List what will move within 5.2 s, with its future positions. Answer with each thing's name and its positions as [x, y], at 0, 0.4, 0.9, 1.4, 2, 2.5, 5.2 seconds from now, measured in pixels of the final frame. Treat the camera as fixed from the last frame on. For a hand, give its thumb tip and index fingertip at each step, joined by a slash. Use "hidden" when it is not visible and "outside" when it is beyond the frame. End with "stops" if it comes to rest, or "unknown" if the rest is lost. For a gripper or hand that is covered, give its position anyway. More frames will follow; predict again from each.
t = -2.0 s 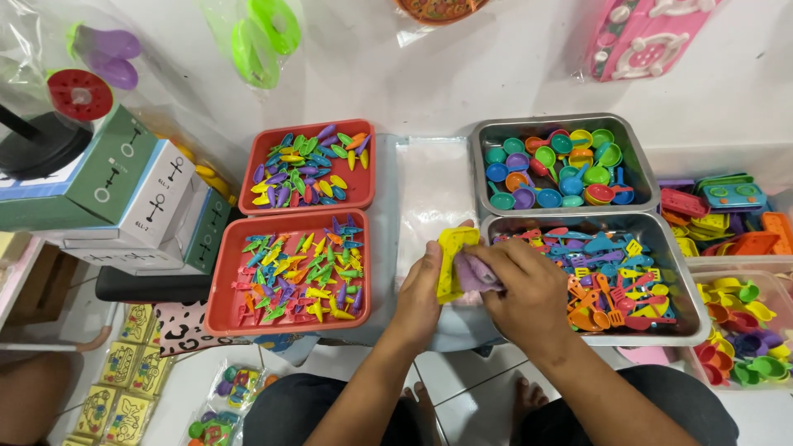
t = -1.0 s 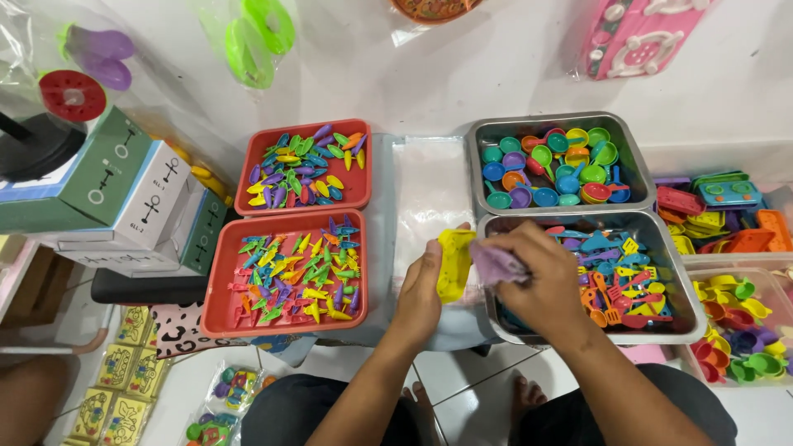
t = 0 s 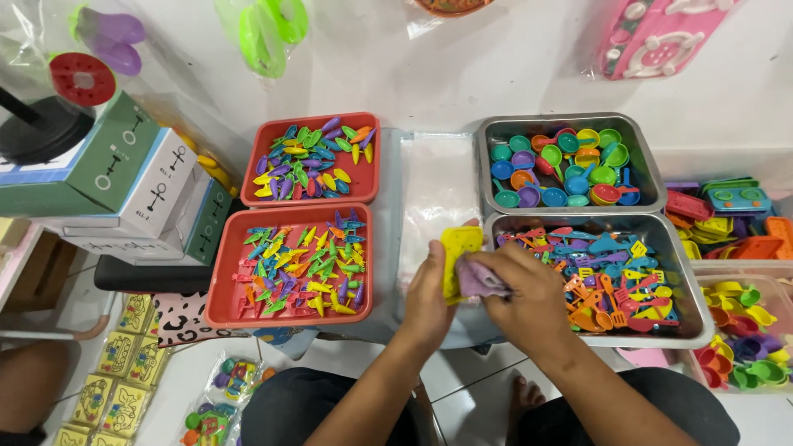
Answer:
yellow toy stove: [460, 260] [467, 260] [454, 260] [461, 258] [446, 252] [452, 259] [445, 206]
purple and grey cloth: [480, 278] [479, 280] [521, 268] [489, 284] [512, 246] [491, 268] [364, 186]
left hand: [436, 244]/[474, 230] [445, 240]/[489, 242] [424, 235]/[463, 223] [427, 239]/[471, 233] [423, 238]/[449, 213] [424, 241]/[456, 228] [360, 201]/[362, 176]
right hand: [482, 280]/[465, 264] [470, 281]/[468, 264] [524, 249]/[502, 236] [462, 278]/[457, 275] [497, 250]/[531, 203] [484, 261]/[479, 256] unknown

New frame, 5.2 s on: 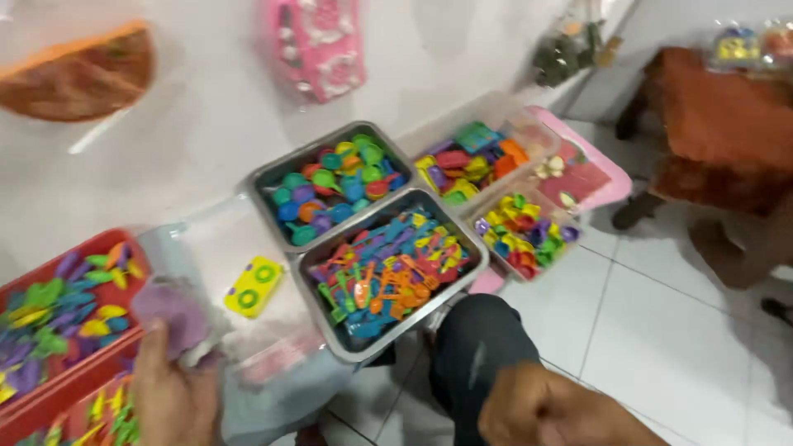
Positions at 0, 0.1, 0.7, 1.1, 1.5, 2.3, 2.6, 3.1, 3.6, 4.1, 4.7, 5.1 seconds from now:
purple and grey cloth: [176, 317] [189, 308] [222, 314] [237, 312] [252, 310] [268, 312] [302, 316] [273, 296] [289, 318] [290, 316] [301, 307] [301, 310]
small purple toy pot: [569, 233] [569, 233] [573, 230] [574, 230] [583, 210] [314, 276] [333, 278] [305, 282] [304, 287] [303, 285] [304, 282] [304, 278]
left hand: [179, 334]/[169, 308] [210, 334]/[179, 300] [198, 302]/[186, 281] [239, 303]/[224, 284] [249, 305]/[234, 293] [294, 320]/[252, 284] [312, 313]/[290, 335] [274, 295]/[290, 308] [276, 306]/[295, 319] [280, 309]/[296, 321] [284, 305]/[305, 295] [276, 306]/[303, 300]

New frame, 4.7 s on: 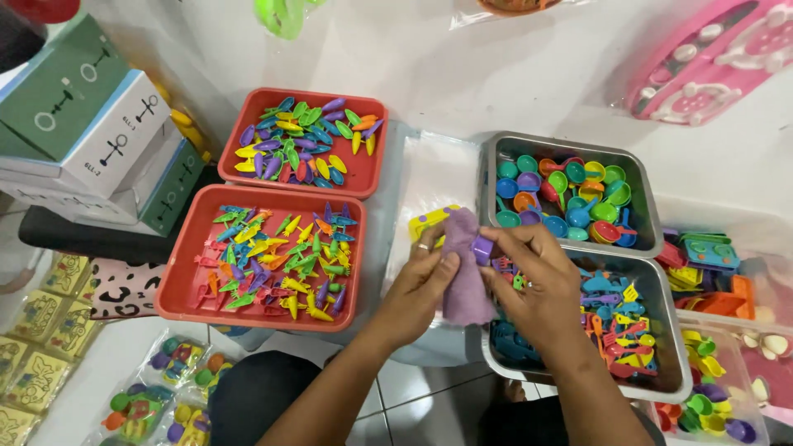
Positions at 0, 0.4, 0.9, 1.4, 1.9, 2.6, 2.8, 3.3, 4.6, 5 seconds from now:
purple and grey cloth: [466, 270] [463, 272] [451, 257] [453, 255] [456, 264] [454, 269] [453, 269] [448, 266] [452, 252] [451, 253]
small purple toy pot: [482, 249] [484, 245] [483, 251] [478, 246] [478, 253] [469, 266] [467, 265] [465, 266] [484, 234] [483, 233]
left hand: [455, 256]/[475, 261] [446, 251]/[472, 265] [441, 247]/[457, 249] [432, 244]/[462, 257] [459, 262]/[475, 254] [432, 256]/[458, 240] [427, 254]/[461, 247] [424, 253]/[463, 255] [437, 242]/[462, 286] [429, 244]/[464, 269]
right hand: [482, 260]/[483, 226] [476, 263]/[484, 226] [476, 265]/[486, 226] [469, 263]/[486, 224] [468, 275]/[474, 235] [461, 278]/[461, 250] [458, 287]/[463, 241] [460, 279]/[466, 257] [476, 253]/[491, 221] [470, 253]/[482, 222]

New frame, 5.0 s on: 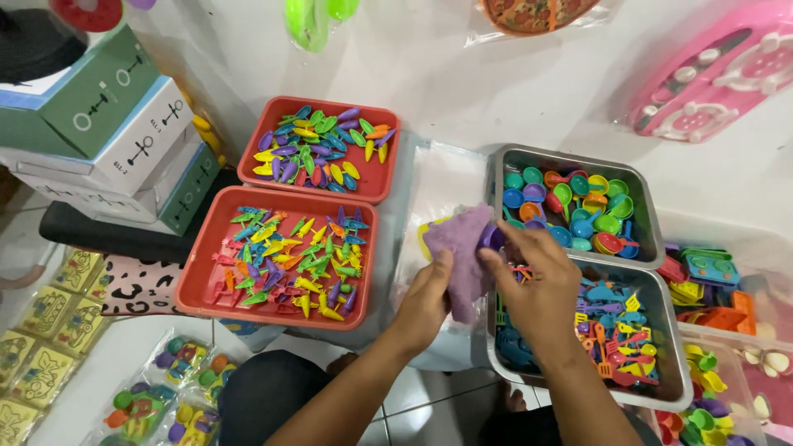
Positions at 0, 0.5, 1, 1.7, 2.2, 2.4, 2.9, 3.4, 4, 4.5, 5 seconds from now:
purple and grey cloth: [461, 256] [452, 250] [466, 258] [458, 259] [474, 254] [454, 245] [468, 246] [505, 260] [492, 274] [462, 281] [453, 271]
small purple toy pot: [492, 238] [468, 259] [477, 252] [489, 244] [511, 235] [478, 258] [485, 253] hidden hidden hidden [461, 254]
left hand: [440, 248]/[473, 272] [431, 242]/[462, 269] [461, 273]/[477, 266] [445, 251]/[459, 277] [469, 261]/[464, 297] [449, 249]/[462, 279] [463, 272]/[477, 284] [490, 289]/[505, 246] [473, 274]/[474, 241] [460, 258]/[471, 260] [447, 244]/[449, 236]
right hand: [479, 257]/[492, 227] [462, 272]/[472, 243] [488, 259]/[490, 235] [490, 257]/[499, 232] [504, 248]/[519, 223] [478, 269]/[494, 238] [482, 262]/[488, 238] [518, 247]/[502, 244] [491, 262]/[487, 250] [472, 276]/[473, 240] [470, 274]/[469, 263]

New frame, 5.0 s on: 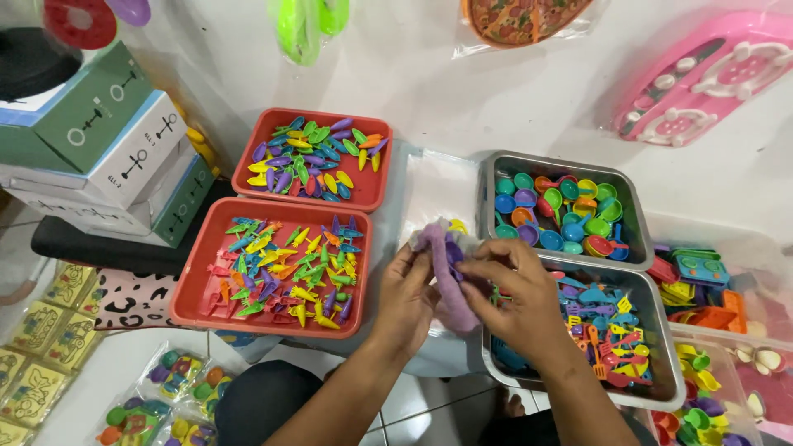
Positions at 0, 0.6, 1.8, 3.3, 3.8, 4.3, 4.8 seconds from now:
purple and grey cloth: [446, 276] [440, 270] [460, 276] [440, 284] [448, 274] [366, 238] [374, 229]
small purple toy pot: [454, 259] [466, 264] [472, 250] hidden [462, 254] [440, 264] [438, 270]
left hand: [440, 250]/[442, 241] [424, 245]/[430, 234] [452, 256]/[457, 260] [430, 251]/[445, 255] [428, 238]/[441, 255] [340, 203]/[366, 209] [369, 208]/[364, 208]
right hand: [462, 279]/[461, 268] [476, 277]/[470, 272] [471, 267]/[478, 240] [445, 295]/[445, 240] [461, 272]/[466, 216] [442, 283]/[447, 274] [560, 221]/[562, 212]

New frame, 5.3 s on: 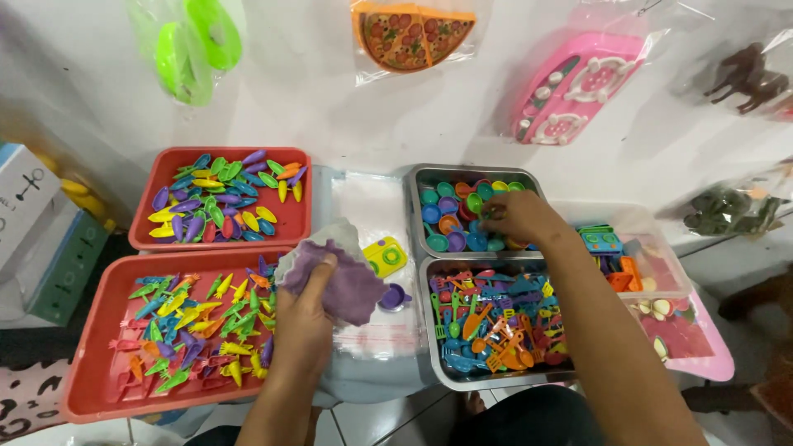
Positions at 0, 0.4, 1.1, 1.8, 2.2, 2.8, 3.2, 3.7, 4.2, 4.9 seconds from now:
purple and grey cloth: [335, 275] [336, 275] [337, 274] [342, 278] [355, 279] [365, 279] [393, 288] [393, 313] [405, 333] [405, 318]
teal toy pan: hidden hidden hidden [525, 222] [527, 199] [387, 288] [439, 263] [452, 271] [448, 269] [488, 261]
left hand: [330, 258]/[321, 247] [333, 259]/[334, 248] [335, 257]/[328, 250] [335, 260]/[330, 245] [352, 264]/[358, 256] [383, 282]/[371, 272] [390, 284]/[393, 283] [417, 298]/[397, 282] [420, 309]/[420, 283] [384, 283]/[384, 319]
right hand: [485, 227]/[487, 213] [519, 228]/[514, 216] [514, 210]/[502, 181] [530, 222]/[518, 219] [537, 200]/[530, 179] [387, 309]/[394, 294] [440, 272]/[439, 265] [408, 326]/[434, 283] [414, 316]/[432, 289] [431, 291]/[474, 286]

